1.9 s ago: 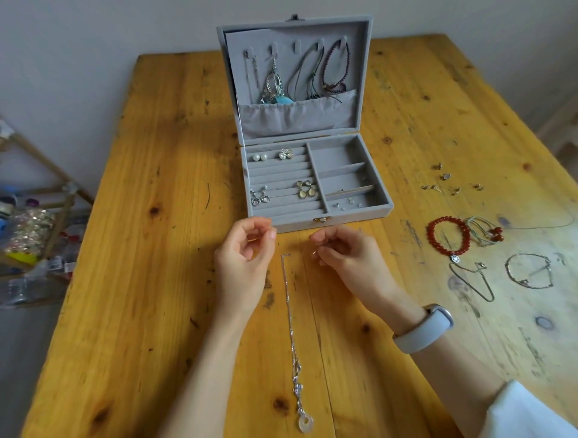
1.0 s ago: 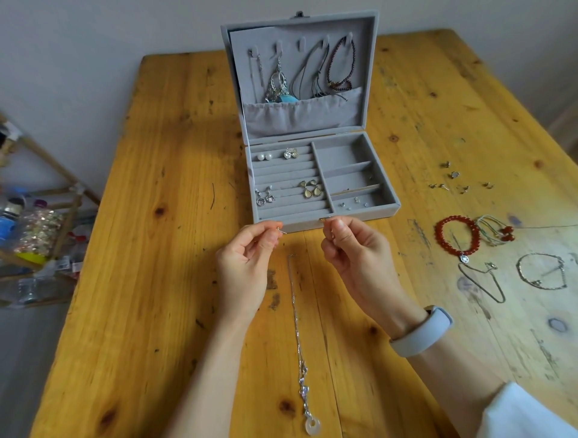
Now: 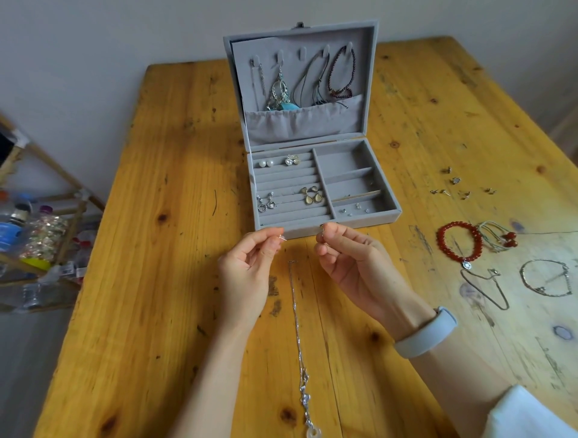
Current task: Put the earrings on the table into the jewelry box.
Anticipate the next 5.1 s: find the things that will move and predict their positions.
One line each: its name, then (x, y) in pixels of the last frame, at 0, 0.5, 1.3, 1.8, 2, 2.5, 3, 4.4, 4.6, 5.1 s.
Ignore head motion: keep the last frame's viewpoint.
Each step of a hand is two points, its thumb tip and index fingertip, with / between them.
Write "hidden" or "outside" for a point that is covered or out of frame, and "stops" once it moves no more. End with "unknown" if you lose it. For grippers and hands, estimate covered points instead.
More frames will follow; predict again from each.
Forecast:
small silver stud earring: (283, 238) (283, 220) (289, 208) (289, 209) (287, 210) (292, 209) (286, 211) stops
small silver stud earring: (322, 232) (327, 217) (299, 207) (297, 208) (297, 208) (296, 209) stops
small metal stud earring: (434, 191) (434, 191) (434, 191) (434, 191) (434, 191) (434, 191) (434, 191) hidden hidden (280, 235)
small metal stud earring: (446, 192) (446, 192) (446, 192) (446, 192) (446, 192) (446, 192) (446, 192) hidden (499, 195) (376, 221)
left hand: (275, 236)/(283, 230) (280, 218)/(284, 212) (286, 205)/(285, 194) (280, 213)/(286, 201) (279, 216)/(284, 203) (279, 217)/(286, 205) (281, 215)/(285, 196) (444, 181)/(440, 182) (448, 183)/(453, 182) (267, 242)/(280, 232)
right hand: (322, 235)/(318, 230) (329, 220)/(326, 216) (304, 200)/(300, 200) (295, 200)/(292, 200) (294, 200)/(293, 199) (305, 203)/(294, 200) (331, 205)/(314, 201) (516, 186)/(511, 184) (501, 199)/(500, 196) (378, 226)/(373, 223)

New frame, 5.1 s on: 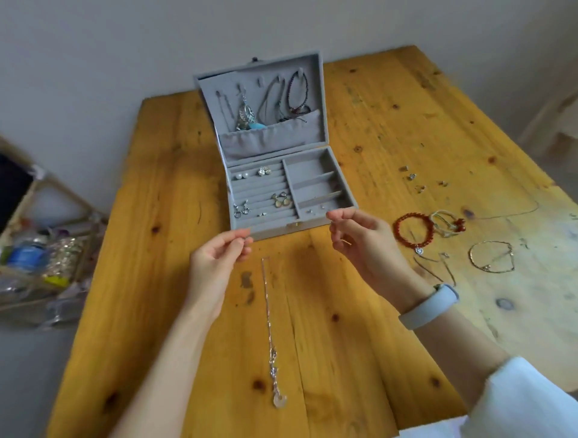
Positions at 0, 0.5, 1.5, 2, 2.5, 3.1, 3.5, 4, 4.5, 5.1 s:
small metal stud earring: (250, 235) (232, 243) (250, 223) (246, 225) stops
small metal stud earring: (329, 216) (298, 231) (304, 220) (295, 216) (281, 212) (262, 212) (251, 218) (249, 224) (254, 223) (250, 226)
left hand: (240, 241)/(250, 231) (229, 253)/(232, 234) (246, 217)/(250, 216) (246, 218)/(246, 217) (232, 222)/(241, 214) (237, 226)/(244, 215) (229, 226)/(232, 212) (230, 226)/(233, 211) (236, 229)/(242, 219) (234, 230)/(236, 216)
right hand: (332, 221)/(325, 218) (305, 233)/(293, 231) (305, 219)/(301, 220) (297, 213)/(294, 217) (283, 210)/(280, 211) (269, 208)/(259, 205) (255, 214)/(253, 213) (253, 215)/(254, 219) (260, 216)/(255, 212) (253, 213)/(255, 215)

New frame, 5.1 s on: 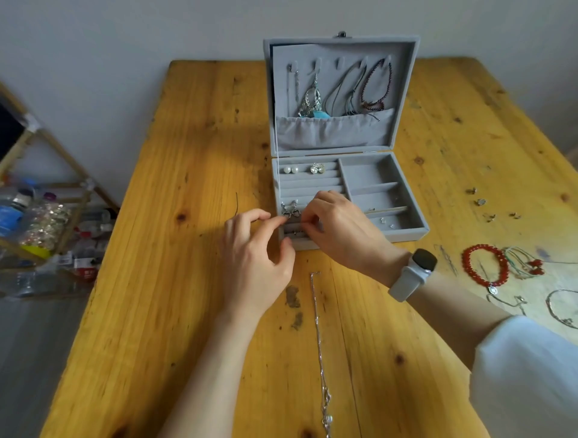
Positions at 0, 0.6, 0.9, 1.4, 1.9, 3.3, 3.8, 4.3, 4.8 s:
small gem stud earring: (489, 219) (489, 219) (489, 219) (489, 219) hidden (408, 222) (305, 233) (313, 217) (320, 224)
small gem stud earring: (493, 216) (493, 216) (493, 216) (493, 216) hidden (498, 226) (377, 236) (366, 221) (368, 223)
left hand: (285, 236)/(285, 217) (285, 235)/(286, 218) (287, 237)/(293, 228) (304, 238)/(304, 221) (479, 220)/(470, 205) (400, 232)/(417, 217) (302, 247)/(307, 230) (306, 216)/(311, 210) (316, 217)/(319, 220)
right hand: (305, 217)/(305, 219) (304, 225)/(297, 229) (318, 227)/(305, 222) (375, 235)/(358, 227) (515, 216)/(504, 208) (499, 235)/(488, 221) (378, 244)/(373, 231) (365, 227)/(366, 224) (367, 227)/(368, 224)

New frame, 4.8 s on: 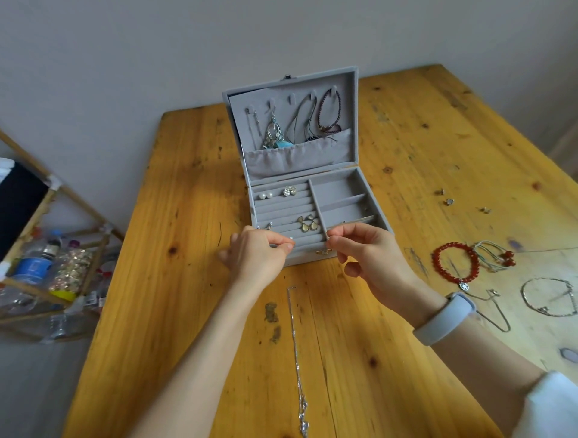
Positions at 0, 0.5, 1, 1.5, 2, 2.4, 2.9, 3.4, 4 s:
small gem stud earring: (328, 238) (328, 239) (332, 240) (330, 241) (322, 233) (293, 240) (288, 245) stops
left hand: (288, 237)/(292, 239) (288, 236)/(290, 240) (287, 233)/(293, 234) (283, 237)/(286, 239) (268, 241)/(277, 235) (277, 260)/(285, 250) (276, 259)/(281, 251) (281, 261)/(286, 249) (420, 225)/(419, 210)
right hand: (329, 241)/(327, 238) (329, 241)/(327, 240) (332, 243)/(332, 241) (331, 243)/(330, 240) (323, 232)/(320, 230) (295, 235)/(288, 235) (291, 234)/(282, 237) (304, 244)/(286, 241) (469, 216)/(456, 212)

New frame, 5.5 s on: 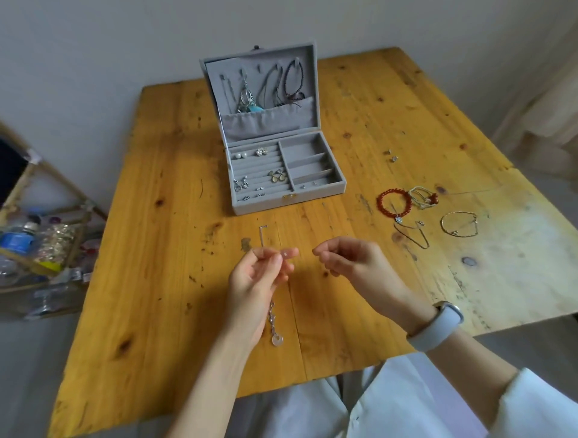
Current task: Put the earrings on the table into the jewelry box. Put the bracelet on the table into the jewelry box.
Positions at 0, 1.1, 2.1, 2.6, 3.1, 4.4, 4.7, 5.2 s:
tiny gold stud earring: (285, 256) (272, 170) (278, 189) (281, 192) hidden (274, 192) stops
tiny gold stud earring: (317, 254) (315, 189) (314, 183) (308, 182) (280, 183) (278, 190) stops
left hand: (280, 257)/(283, 257) (267, 174)/(271, 162) (278, 190)/(284, 188) (257, 192)/(280, 185) (249, 193)/(261, 190) (264, 204)/(266, 194) (278, 197)/(280, 182) (393, 185)/(393, 174)
right hand: (316, 252)/(310, 253) (318, 191)/(312, 190) (317, 183)/(312, 182) (311, 182)/(306, 180) (283, 179)/(279, 177) (284, 187)/(277, 187) (311, 191)/(299, 181) (425, 194)/(420, 187)

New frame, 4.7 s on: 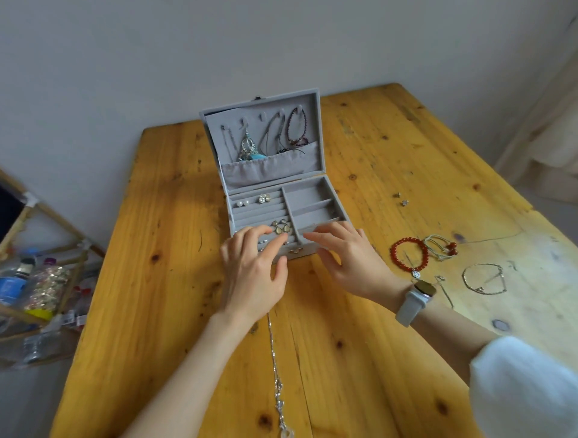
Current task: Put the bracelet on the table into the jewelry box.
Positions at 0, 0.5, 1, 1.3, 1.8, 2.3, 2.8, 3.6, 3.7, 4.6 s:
red bead bracelet: (409, 255) (409, 255) (406, 257) (365, 189) (309, 185) (311, 194) stops
pale cord bracelet with red beads: (440, 247) (440, 247) (441, 239) (400, 216) (371, 206) (351, 196) (307, 193) stops
thin dark chain bracelet: (442, 289) (442, 289) (442, 289) (442, 289) (442, 289) (442, 289) (437, 288) (431, 287) (428, 286) (373, 248)
left hand: (283, 255)/(284, 237) (407, 238)/(405, 224) (407, 230)/(407, 228) (345, 180)/(353, 177) (295, 180)/(298, 178) (293, 185)/(293, 178) (306, 232)/(304, 227) (398, 300)/(388, 264) (398, 300)/(388, 264) (374, 246)/(376, 228)
right hand: (318, 247)/(304, 235) (440, 242)/(434, 233) (451, 227)/(445, 226) (409, 209)/(406, 209) (382, 198)/(381, 199) (362, 186)/(358, 188) (320, 186)/(316, 187) (443, 283)/(443, 277) (444, 275)/(439, 273) (374, 214)/(362, 208)

